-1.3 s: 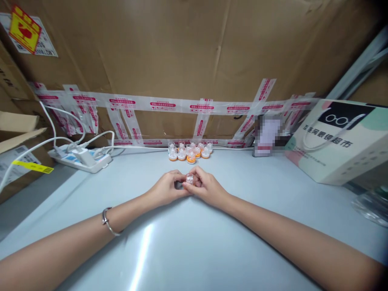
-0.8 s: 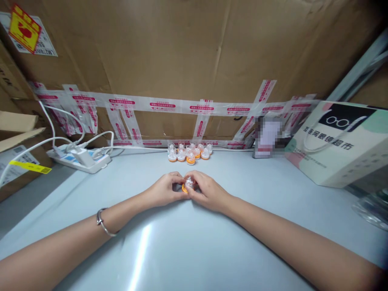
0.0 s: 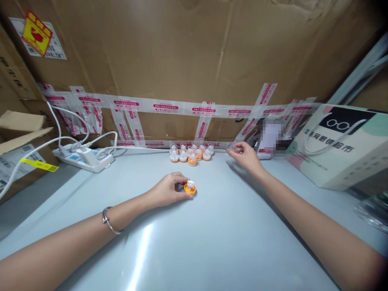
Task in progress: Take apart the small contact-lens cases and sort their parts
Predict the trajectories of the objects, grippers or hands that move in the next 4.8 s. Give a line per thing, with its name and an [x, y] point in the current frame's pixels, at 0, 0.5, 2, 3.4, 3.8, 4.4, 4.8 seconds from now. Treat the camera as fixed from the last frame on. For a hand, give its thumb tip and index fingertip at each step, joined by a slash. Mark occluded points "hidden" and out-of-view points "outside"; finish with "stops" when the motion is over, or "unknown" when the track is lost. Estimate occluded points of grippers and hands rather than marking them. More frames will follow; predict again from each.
white lens holder stem: [190, 184] [191, 183] [195, 178] [195, 173] [195, 181] [198, 182] [193, 188]
left hand: [194, 197]/[193, 188] [193, 195]/[194, 187] [196, 197]/[190, 190] [190, 179]/[198, 172] [190, 183]/[196, 178] [190, 184]/[202, 180] [189, 192]/[195, 183]
right hand: [226, 151]/[231, 149] [227, 155]/[234, 148] [195, 180]/[194, 179] [198, 171]/[195, 173] [196, 181]/[189, 175] [198, 181]/[189, 176] [192, 187]/[192, 188]

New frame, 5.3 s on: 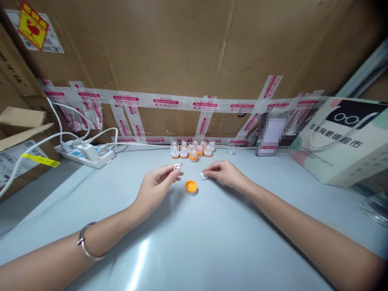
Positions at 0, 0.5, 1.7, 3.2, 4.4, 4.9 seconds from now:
white lens holder stem: [178, 167] [188, 178] [192, 181] [191, 183] [188, 185] [188, 179]
left hand: [181, 172]/[183, 168] [186, 179]/[189, 180] [185, 188]/[191, 177] [184, 190]/[191, 179] [188, 189]/[196, 183] [189, 185]/[194, 177]
right hand: [204, 173]/[203, 173] [195, 175]/[190, 179] [194, 178]/[187, 177] [193, 185]/[185, 179] [190, 182]/[192, 181] [193, 180]/[198, 179]

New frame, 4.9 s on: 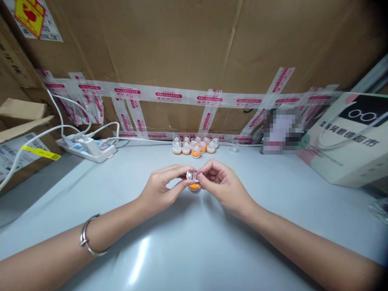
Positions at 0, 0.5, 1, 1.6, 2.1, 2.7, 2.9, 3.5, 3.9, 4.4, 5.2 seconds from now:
orange round case cover: [194, 186] [194, 186] [194, 186] [194, 186] [194, 186] [194, 186] [194, 186] [193, 184] [194, 183] [172, 161] [168, 161]
white lens holder stem: [190, 175] [177, 166] [177, 168] [183, 171] [229, 152] [252, 169] [255, 169] stops
white lens basket lid: [205, 171] [205, 171] [209, 173] [219, 171] stops
white lens basket lid: [196, 176] [217, 158] hidden hidden [218, 166] stops
left hand: [192, 182]/[197, 173] [178, 171]/[184, 163] [178, 173]/[183, 166] [182, 178]/[188, 162] [187, 189]/[190, 170] [186, 191]/[188, 175] [189, 194]/[190, 176] [189, 194]/[192, 184] [192, 191]/[197, 182] [174, 166]/[173, 157] [185, 190]/[187, 175]
right hand: [196, 176]/[201, 176] [214, 159]/[216, 157] [213, 172]/[212, 172] [205, 167]/[202, 166] [229, 152]/[228, 151] [253, 164]/[252, 164] [240, 147]/[242, 150] [192, 194]/[191, 184] stops

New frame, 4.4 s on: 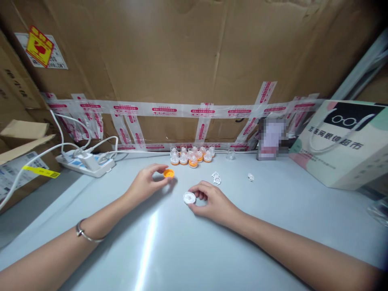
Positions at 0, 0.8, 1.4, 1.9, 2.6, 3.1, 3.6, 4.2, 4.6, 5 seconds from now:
orange round case cover: [169, 173] [165, 173] [149, 170] [151, 175] stops
left hand: [171, 178]/[170, 169] [182, 202]/[184, 186] [153, 173]/[150, 170] [158, 177]/[154, 168] [184, 197]/[186, 199] [186, 197]/[183, 199] [126, 192]/[130, 191] [167, 199]/[170, 197] [189, 201]/[189, 204] [192, 201]/[186, 203]
right hand: [192, 205]/[189, 197] [192, 206]/[188, 197] [193, 205]/[188, 197] [193, 205]/[188, 196] [188, 206]/[183, 196] [189, 205]/[184, 196] [190, 206]/[186, 197] [190, 207]/[187, 197] [189, 209]/[191, 204] [192, 208]/[196, 207]

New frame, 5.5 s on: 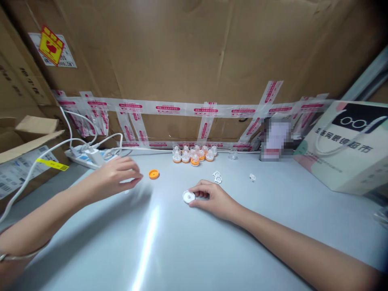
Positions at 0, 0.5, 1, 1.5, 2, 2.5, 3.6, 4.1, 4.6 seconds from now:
orange round case cover: [154, 174] [154, 174] [154, 174] [153, 174] [157, 165] stops
tiny white gear: [127, 192] [135, 192] [142, 192] [153, 194] stops
tiny white gear: [141, 178] [131, 192] [143, 192] [157, 194] stops
left hand: [138, 179]/[143, 180] [126, 195]/[132, 195] [140, 191]/[142, 193] [151, 178]/[154, 172] [161, 167]/[160, 161] [183, 195]/[187, 193] [186, 196]/[184, 198] [176, 187]/[179, 189] [187, 196]/[188, 195]

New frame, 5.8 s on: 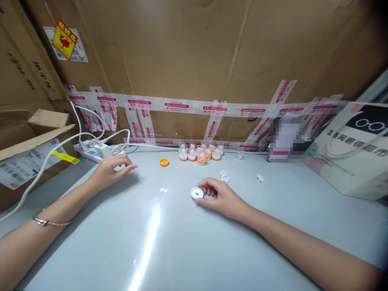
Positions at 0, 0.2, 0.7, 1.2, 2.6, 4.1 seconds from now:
white round case base: [197, 192] [200, 185] [204, 173] [192, 169] stops
flat white gear wheel: hidden [196, 195] [197, 197] [201, 212] [205, 220] hidden
left hand: [133, 168]/[133, 171] [148, 173]/[151, 176] [195, 196]/[198, 199] [199, 211]/[202, 212] [164, 162]/[165, 160] [173, 170]/[175, 171]
right hand: [199, 201]/[199, 192] [199, 191]/[200, 186] [204, 177]/[202, 171] [194, 172]/[192, 161] [234, 166]/[227, 164] [235, 169]/[234, 171]

